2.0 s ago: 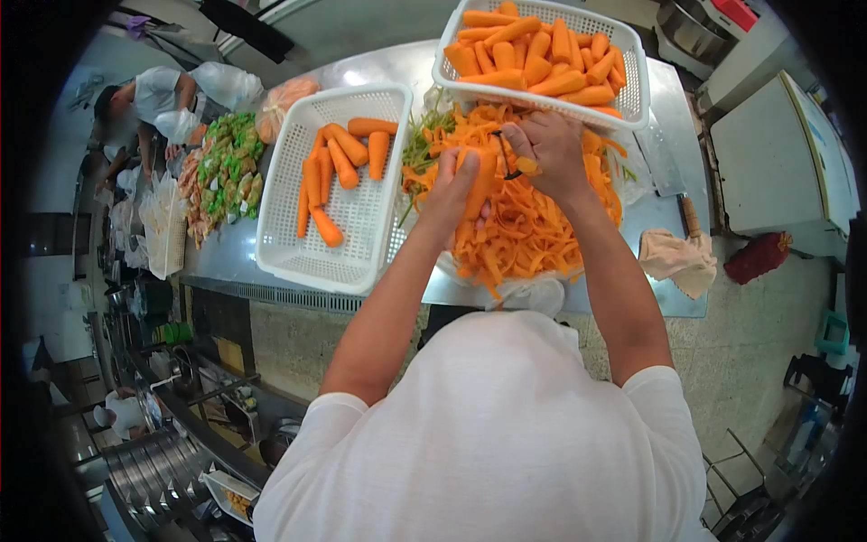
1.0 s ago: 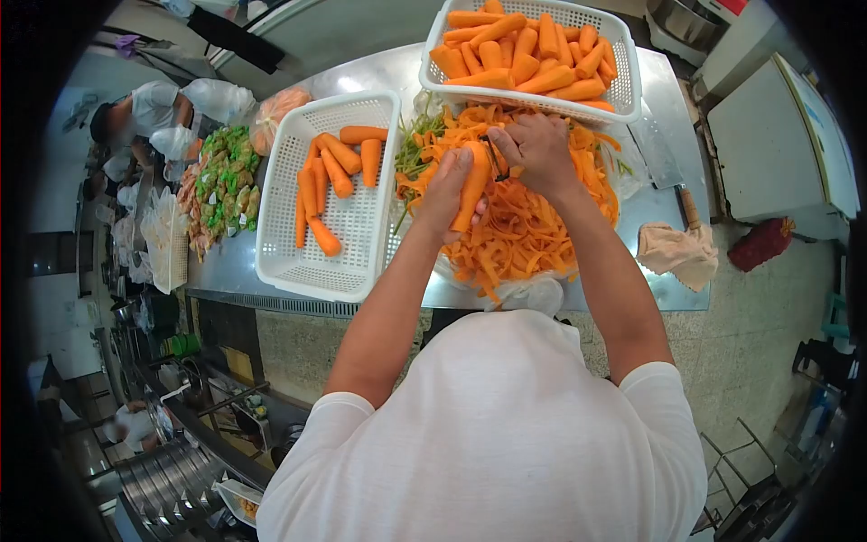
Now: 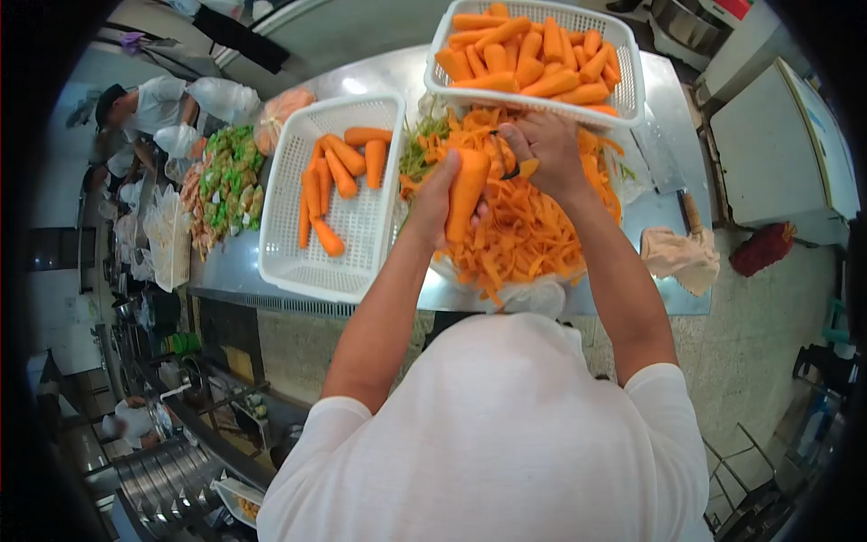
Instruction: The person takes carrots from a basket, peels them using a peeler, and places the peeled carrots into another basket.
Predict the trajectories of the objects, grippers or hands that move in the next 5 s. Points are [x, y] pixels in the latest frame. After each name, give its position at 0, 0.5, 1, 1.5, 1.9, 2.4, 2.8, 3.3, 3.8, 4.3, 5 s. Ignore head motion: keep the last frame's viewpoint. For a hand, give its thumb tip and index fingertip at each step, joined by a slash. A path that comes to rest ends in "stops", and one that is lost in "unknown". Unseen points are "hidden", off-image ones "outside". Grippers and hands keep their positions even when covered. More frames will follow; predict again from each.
vegetable peeler: [507, 156] [513, 154] [536, 171] [544, 165] [516, 174] [529, 135] [518, 141] [524, 136] [513, 156] [512, 164] [509, 148]
thick tapered carrot: [465, 194] [461, 194] [464, 185] [462, 159] [485, 178] [481, 187] [473, 190] [472, 191] [471, 185] [468, 186] [466, 193]
left hand: [446, 144]/[483, 171] [437, 145]/[479, 170] [477, 155]/[472, 149] [427, 156]/[457, 146] [466, 151]/[492, 152] [472, 163]/[497, 166] [462, 161]/[489, 153] [465, 163]/[490, 151] [462, 164]/[486, 145] [462, 160]/[482, 145] [464, 162]/[487, 158]
right hand: [502, 130]/[513, 144] [503, 129]/[515, 142] [528, 152]/[558, 169] [543, 141]/[559, 161] [502, 150]/[530, 165] [520, 112]/[541, 122] [502, 122]/[527, 129] [516, 115]/[539, 126] [496, 132]/[524, 141] [491, 147]/[521, 148] [490, 133]/[516, 130]

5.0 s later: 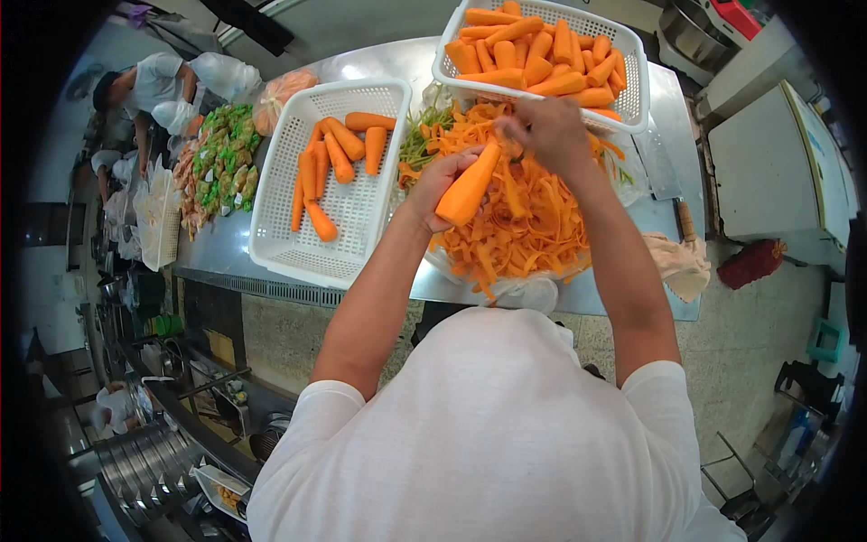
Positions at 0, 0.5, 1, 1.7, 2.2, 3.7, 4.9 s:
vegetable peeler: [515, 142] [527, 132] [525, 138] [474, 213] [540, 179] [571, 207] [523, 184]
thick tapered carrot: [469, 184] [467, 186] [465, 185] [460, 185] [450, 195] [528, 43] [528, 43]
slender carrot: [320, 221] [320, 221] [320, 221] [320, 221] [320, 221] [324, 222] [494, 209]
left hand: [469, 152]/[492, 151] [466, 157]/[489, 149] [461, 151]/[485, 146] [463, 151]/[487, 149] [451, 154]/[490, 160] [332, 210]/[306, 204] [493, 176]/[503, 185]
right hand: [498, 126]/[524, 125] [512, 120]/[537, 123] [512, 114]/[534, 121] [460, 192]/[487, 184] [536, 153]/[550, 167] [577, 180]/[582, 203] [522, 152]/[540, 170]

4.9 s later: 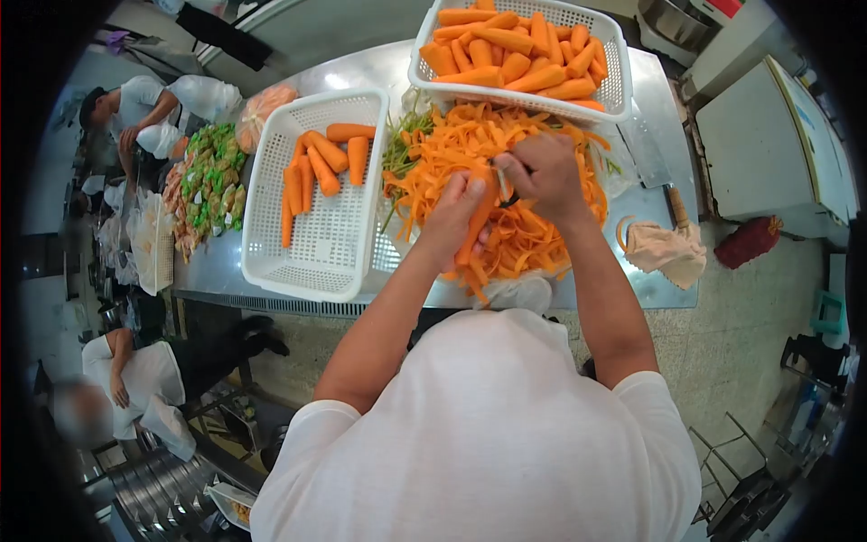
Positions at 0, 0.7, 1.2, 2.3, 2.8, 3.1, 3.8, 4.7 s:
vegetable peeler: [505, 186] [508, 152] [497, 145] [493, 147] [506, 145] [536, 149] [550, 165] [494, 173]
slender carrot: [477, 214] [468, 202] [454, 188] [440, 193] [445, 189] [447, 124] [501, 87] [458, 197]
left hand: [474, 180]/[486, 188] [464, 162]/[478, 170] [454, 153]/[467, 164] [438, 149]/[458, 160] [439, 153]/[461, 169] [455, 125]/[445, 106] [481, 79]/[481, 84] [463, 145]/[483, 138]
right hand: [501, 154]/[521, 170] [500, 131]/[520, 151] [487, 126]/[505, 145] [485, 121]/[506, 139] [497, 122]/[512, 144] [536, 124]/[550, 152] [557, 138]/[553, 158] [478, 161]/[501, 155]

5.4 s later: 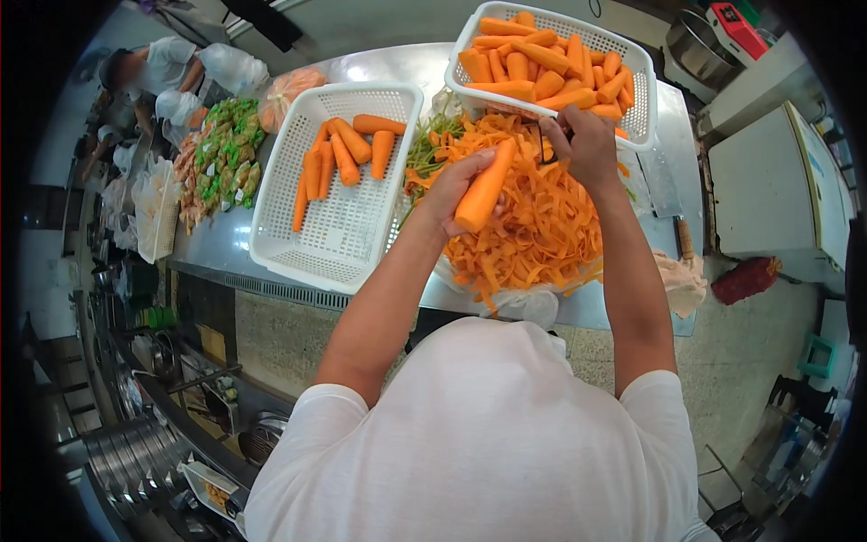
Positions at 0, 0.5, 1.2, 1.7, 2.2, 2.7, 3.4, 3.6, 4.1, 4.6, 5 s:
vegetable peeler: [547, 142] [531, 161] [525, 152] [537, 144] [536, 144] [533, 153] [498, 195] [551, 139] [516, 178] [556, 153] [577, 160]
slender carrot: [485, 186] [483, 180] [481, 183] [481, 188] [484, 188] [483, 184] [478, 184] [478, 187] [485, 191] [502, 193] [519, 89]
left hand: [485, 151]/[508, 151] [484, 149]/[505, 157] [483, 148]/[507, 147] [488, 155]/[508, 154] [489, 154]/[510, 153] [487, 155]/[507, 149] [488, 144]/[509, 139] [488, 158]/[510, 150] [494, 155]/[513, 147] [514, 176]/[529, 163] [509, 67]/[514, 72]
right hand: [540, 123]/[562, 132] [518, 141]/[531, 127] [510, 142]/[517, 119] [528, 132]/[534, 117] [527, 126]/[537, 118] [524, 132]/[536, 119] [484, 183]/[488, 159] [544, 120]/[558, 107] [502, 159]/[506, 134] [550, 131]/[561, 128] [571, 141]/[581, 151]

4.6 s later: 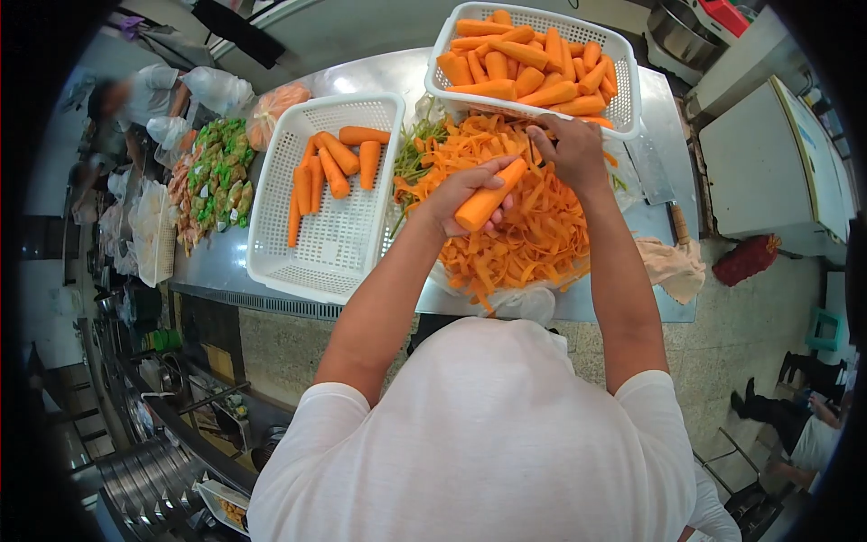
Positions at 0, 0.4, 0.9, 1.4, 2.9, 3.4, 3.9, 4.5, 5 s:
vegetable peeler: [539, 149] [562, 155] [569, 198] [539, 192] [523, 174] [515, 172] [508, 172] [517, 158] [515, 159]
slender carrot: [490, 194] [499, 88] [481, 75] stops
medium carrot: [332, 172] [332, 172] [330, 169] [348, 197] [479, 223] [480, 216] [475, 207] stops
left hand: [497, 176]/[513, 162] [484, 67]/[491, 72] [348, 178]/[326, 183] [327, 163]/[344, 150] [480, 181]/[496, 187] [486, 175]/[492, 184] [483, 169]/[488, 175] [476, 164]/[488, 176] [475, 160]/[486, 170]
right hand: [531, 127]/[542, 124] [554, 136]/[565, 145] [572, 173]/[575, 190] [536, 166]/[538, 182] [515, 159]/[521, 151] [509, 157]/[517, 145] [499, 153]/[504, 145] [510, 137]/[515, 127] [510, 136]/[515, 130]

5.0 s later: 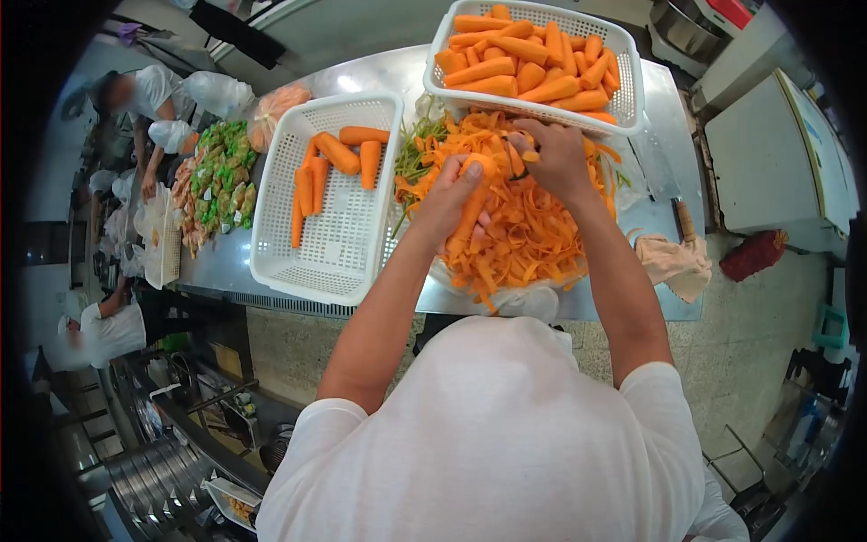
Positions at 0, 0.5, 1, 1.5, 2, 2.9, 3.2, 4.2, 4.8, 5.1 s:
vegetable peeler: [515, 157] [519, 156] [528, 162] [565, 181] [486, 215] [487, 195] [516, 135] [482, 199] [483, 176] [493, 173]
medium carrot: [471, 202] [470, 207] [478, 191] [403, 149] [470, 179] [469, 182] [468, 190] [460, 190] stops
left hand: [473, 159]/[485, 170] [475, 161]/[487, 173] [487, 150]/[497, 160] [410, 136]/[424, 128] [460, 145]/[488, 155] [462, 150]/[478, 133] [468, 157]/[488, 143] [461, 152]/[480, 143] [461, 157]/[481, 153] [463, 153]/[484, 152]
right hand: [509, 134]/[514, 127] [510, 136]/[518, 126] [522, 140]/[528, 144] [569, 156]/[571, 167] [472, 199]/[497, 183] [466, 172]/[480, 152] [506, 112]/[522, 104] [461, 177]/[479, 163] [462, 164]/[474, 142] [475, 150]/[494, 135]

